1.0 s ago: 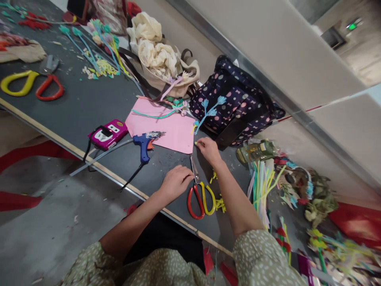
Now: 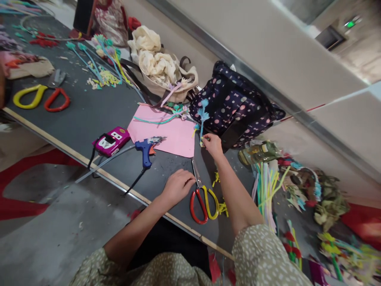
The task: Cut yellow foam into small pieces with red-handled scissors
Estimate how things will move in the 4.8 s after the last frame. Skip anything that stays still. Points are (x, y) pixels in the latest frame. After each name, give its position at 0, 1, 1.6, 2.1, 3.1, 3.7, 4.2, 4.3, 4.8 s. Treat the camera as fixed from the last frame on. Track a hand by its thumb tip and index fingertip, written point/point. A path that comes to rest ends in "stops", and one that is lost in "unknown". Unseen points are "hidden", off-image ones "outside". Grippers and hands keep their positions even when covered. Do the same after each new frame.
blue pipe-cleaner flower sprig: (203, 118) (191, 126) (194, 125) (210, 107) (205, 105) stops
left hand: (195, 180)/(195, 183) (194, 180)/(195, 183) (194, 179)/(195, 183) (193, 180)/(194, 184) (194, 179)/(193, 182) (193, 179)/(193, 181) (191, 176)/(192, 177) (190, 174)/(192, 173) (199, 178)/(198, 175)
right hand: (204, 139)/(202, 138) (202, 141)/(201, 140) (197, 139)/(196, 140) (197, 121)/(198, 123) (203, 144)/(201, 135) (200, 147)/(200, 142) (209, 141)/(209, 135) (218, 145)/(218, 138) (249, 194)/(246, 190)

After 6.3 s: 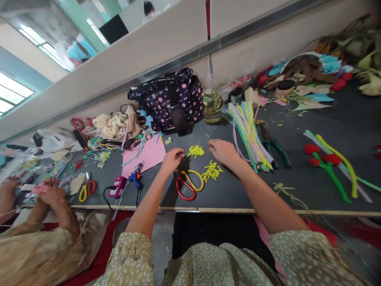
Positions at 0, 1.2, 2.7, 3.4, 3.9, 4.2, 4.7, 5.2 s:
red and yellow handled scissors: (183, 172) (184, 175) (185, 181) (186, 171) (213, 152) (195, 143) (196, 142) (200, 145)
left hand: (184, 156)/(186, 154) (203, 190)/(199, 176) (187, 185)/(190, 179) (174, 188)/(178, 185) (211, 180)/(214, 171) (194, 174)/(197, 169) (183, 159)/(183, 159) (188, 164)/(186, 164)
right hand: (210, 150)/(208, 148) (203, 156)/(203, 149) (188, 183)/(183, 182) (190, 187)/(191, 172) (211, 166)/(208, 158) (193, 159)/(192, 151) (192, 153)/(189, 145) (196, 152)/(192, 145)

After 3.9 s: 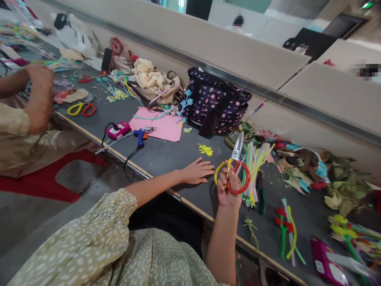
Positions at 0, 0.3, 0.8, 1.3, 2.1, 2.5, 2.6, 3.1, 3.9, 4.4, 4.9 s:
red and yellow handled scissors: (234, 163) (222, 146) (215, 145) (214, 148) (218, 149) (209, 155) (203, 151) stops
small yellow foam piece: hidden hidden hidden hidden (197, 138) (189, 131) (187, 128) stops
left hand: (206, 182)/(215, 177) (198, 168)/(202, 166) (195, 151)/(194, 151) (196, 157)/(193, 156) (196, 139)/(195, 141) (189, 131)/(188, 132) (187, 130)/(186, 130) (188, 132)/(188, 131) (186, 129)/(186, 128) stops
right hand: (231, 172)/(229, 164) (218, 156)/(218, 150) (210, 152)/(210, 145) (213, 154)/(209, 146) (213, 154)/(214, 144) (206, 157)/(209, 146) (204, 159)/(206, 146) (203, 158)/(204, 146) stops

